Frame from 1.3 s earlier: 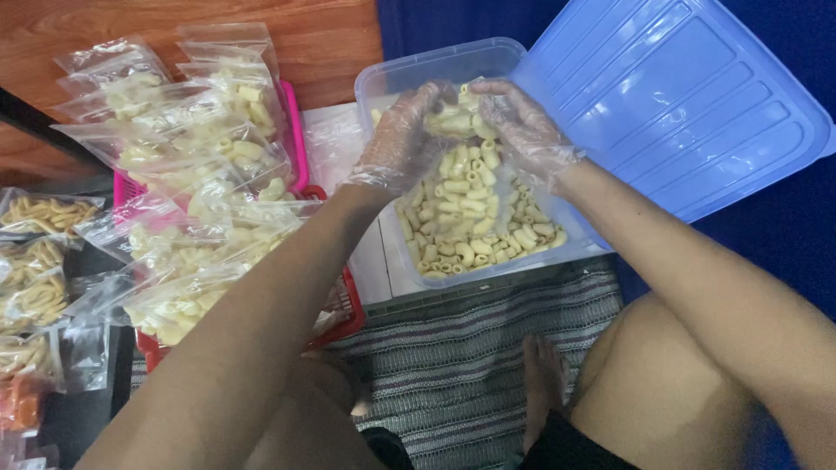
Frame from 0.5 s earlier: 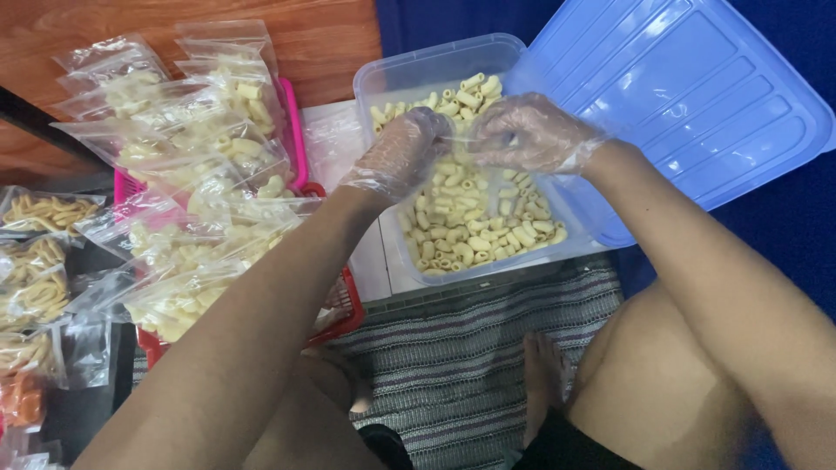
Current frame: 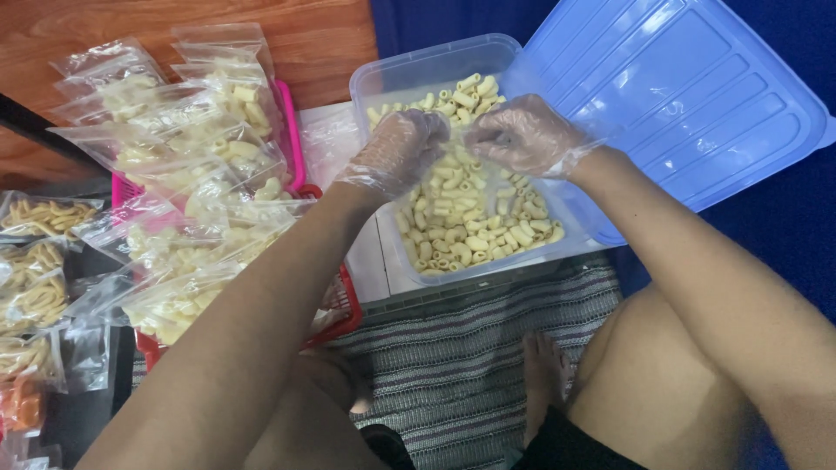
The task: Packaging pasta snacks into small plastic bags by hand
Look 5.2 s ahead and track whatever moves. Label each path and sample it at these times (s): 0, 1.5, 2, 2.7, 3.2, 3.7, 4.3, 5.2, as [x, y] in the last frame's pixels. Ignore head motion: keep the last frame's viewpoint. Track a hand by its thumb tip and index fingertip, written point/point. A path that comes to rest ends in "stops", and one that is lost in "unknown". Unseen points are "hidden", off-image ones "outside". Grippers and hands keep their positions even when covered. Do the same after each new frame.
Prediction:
clear zip bag filled with macaroni snacks: [456, 180] [462, 180] [458, 181] [453, 178] [451, 124] [449, 136] [400, 163] [262, 289]
left hand: [439, 152]/[448, 139] [451, 149]/[451, 150] [457, 152]/[452, 151] [428, 145]/[426, 149] [470, 178]/[451, 132] [464, 194]/[459, 159] [285, 246]/[266, 228] [243, 293]/[228, 252]
right hand: [475, 154]/[473, 149] [486, 149]/[492, 146] [483, 152]/[484, 151] [466, 146]/[467, 141] [455, 127]/[468, 99] [439, 134]/[448, 115] [390, 170]/[384, 140] [262, 277]/[246, 246]

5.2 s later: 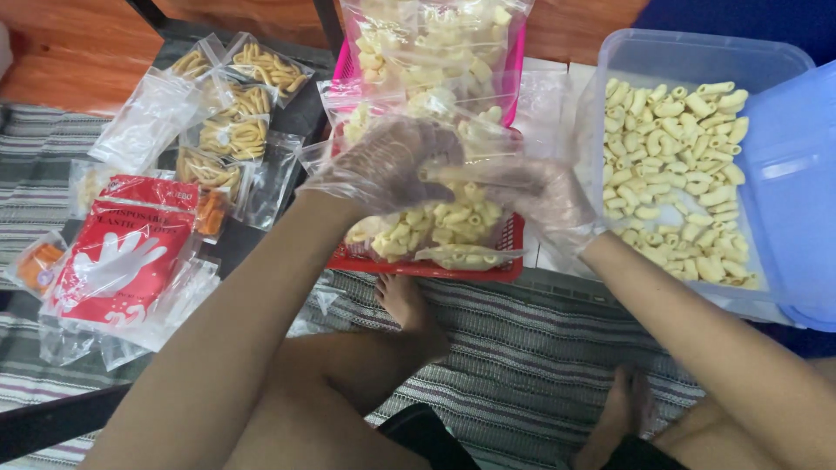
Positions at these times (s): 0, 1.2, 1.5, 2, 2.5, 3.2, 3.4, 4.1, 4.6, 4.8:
small clear zip bag: hidden hidden [551, 102] [551, 105] [577, 101] [810, 113] [813, 148] [758, 162] [780, 157] [780, 155]
left hand: [456, 202]/[452, 158] [543, 154]/[522, 120] [536, 138]/[506, 115] [535, 144]/[511, 118] [530, 139]/[515, 106] [624, 113]/[623, 118] [646, 136]/[662, 137] [650, 124]/[656, 135] [641, 135]/[643, 130] [636, 121]/[636, 125]
right hand: [473, 195]/[474, 160] [519, 187]/[524, 166] [521, 184]/[518, 178] [514, 146]/[514, 159] [613, 82]/[604, 90] [699, 173]/outside [623, 244]/[713, 83] [622, 219]/[668, 84] [621, 211]/[689, 67] [623, 212]/[705, 67]

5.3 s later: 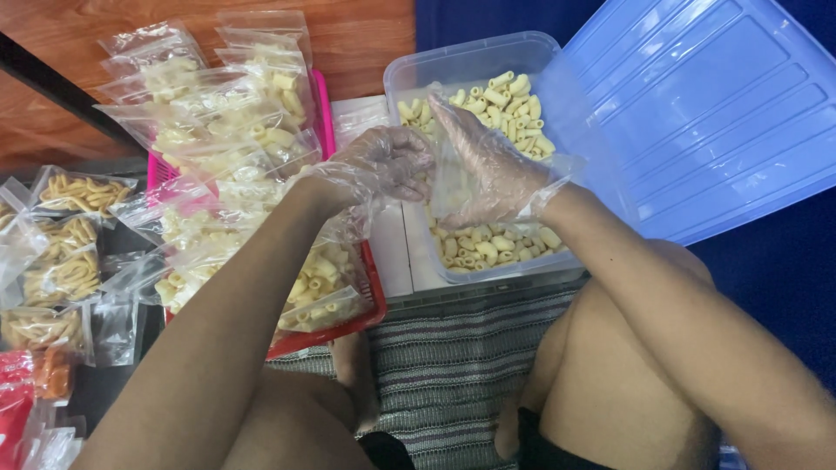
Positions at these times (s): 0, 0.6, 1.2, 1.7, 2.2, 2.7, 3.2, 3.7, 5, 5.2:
small clear zip bag: [457, 176] [464, 173] [491, 154] [512, 165] [514, 139] [483, 104] [487, 115] [502, 145] [509, 164] [509, 160]
left hand: [431, 152]/[432, 146] [451, 184]/[449, 169] [495, 153]/[502, 109] [524, 220]/[521, 81] [516, 181]/[507, 94] [481, 141]/[455, 59] [484, 170]/[466, 79] [489, 198]/[492, 110] [488, 213]/[499, 123] [492, 209]/[494, 119]
right hand: [442, 232]/[420, 90] [444, 222]/[434, 134] [488, 142]/[481, 128] [505, 166]/[487, 161] [529, 143]/[517, 139] [497, 194]/[473, 174] [469, 245]/[464, 215] [496, 248]/[483, 218] [498, 222]/[501, 218] [513, 178]/[517, 178]

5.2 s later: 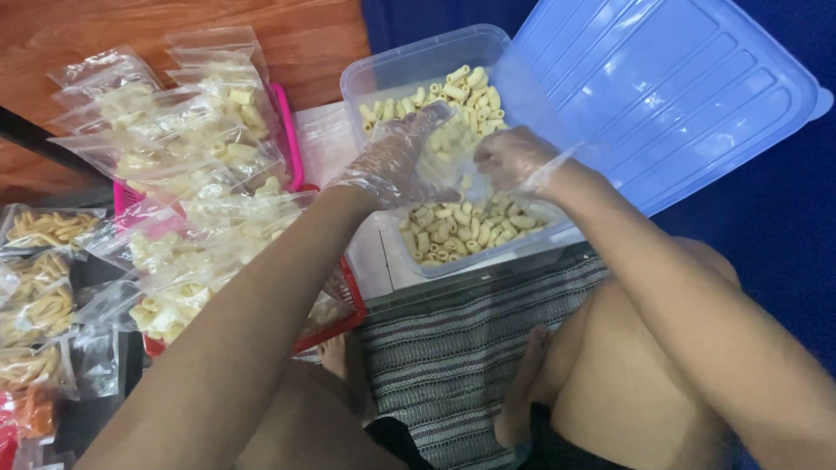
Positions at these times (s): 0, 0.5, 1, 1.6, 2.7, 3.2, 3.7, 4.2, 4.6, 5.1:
small clear zip bag: [447, 149] [456, 151] [453, 152] [455, 142] [463, 135] [449, 106] [440, 108] [437, 141] [428, 142] [429, 142]
left hand: [455, 199]/[447, 112] [461, 199]/[446, 116] [457, 196]/[441, 116] [463, 180]/[449, 107] [480, 177]/[462, 107] [467, 121]/[455, 78] [470, 137]/[439, 85] [463, 176]/[429, 107] [452, 181]/[426, 116] [456, 181]/[428, 114]
right hand: [477, 168]/[482, 168] [468, 261]/[461, 234] [473, 231]/[474, 211] [469, 211]/[478, 203] [469, 111]/[453, 104] [439, 189]/[445, 106] [496, 206]/[481, 163] [488, 237]/[477, 217] [477, 237]/[479, 233] [467, 225]/[462, 227]

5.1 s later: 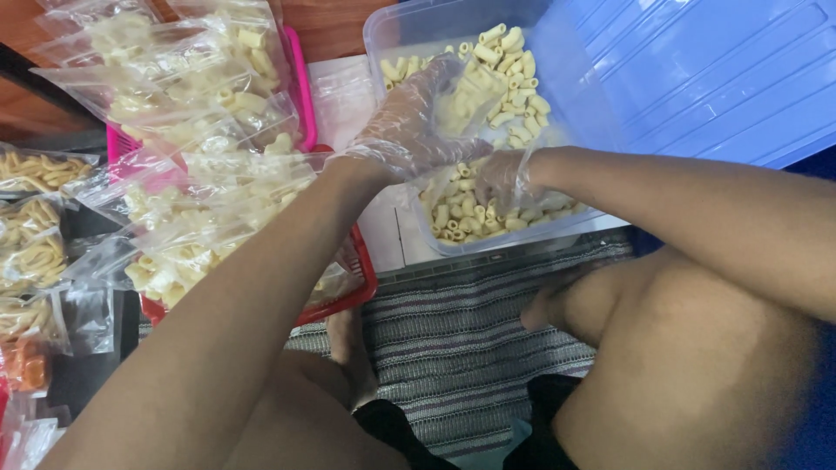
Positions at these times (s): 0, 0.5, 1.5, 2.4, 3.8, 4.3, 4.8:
left hand: [491, 149]/[464, 69] [496, 143]/[468, 81] [494, 151]/[469, 71] [489, 148]/[469, 69] [492, 154]/[477, 79] [492, 151]/[464, 70] [498, 141]/[487, 78]
right hand: [486, 200]/[480, 201] [497, 160]/[495, 153] [498, 48]/[492, 35] [503, 210]/[478, 166] [485, 185]/[478, 186] [507, 26]/[507, 12] [485, 64]/[476, 46]

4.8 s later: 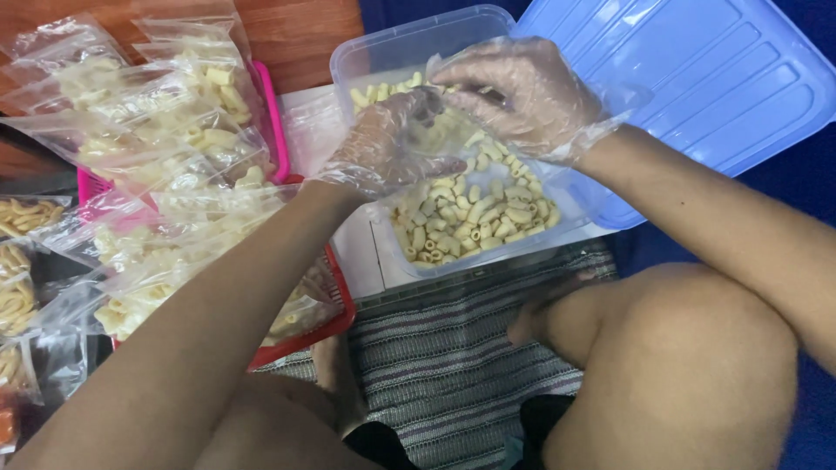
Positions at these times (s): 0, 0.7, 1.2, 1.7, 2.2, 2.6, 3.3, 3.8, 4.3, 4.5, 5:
small clear zip bag: [441, 128] [443, 108] [431, 119] [435, 128] [435, 126] [440, 139] [444, 146] [446, 146] [442, 136] [439, 136] [445, 125]
left hand: [460, 165]/[448, 105] [455, 125]/[444, 96] [456, 158]/[429, 82] [462, 169]/[442, 90] [455, 170]/[434, 90] [452, 187]/[440, 109] [456, 188]/[445, 116] [463, 193]/[447, 116] [464, 181]/[447, 110] [457, 181]/[443, 102] [458, 174]/[434, 94]
right hand: [442, 94]/[432, 77] [437, 194]/[423, 151] [444, 237]/[432, 208] [473, 230]/[454, 215] [450, 237]/[440, 224] [448, 224]/[445, 227] [480, 229]/[463, 224] [483, 221]/[476, 209] [469, 150]/[465, 166] [459, 115]/[457, 113] [447, 78]/[449, 64]

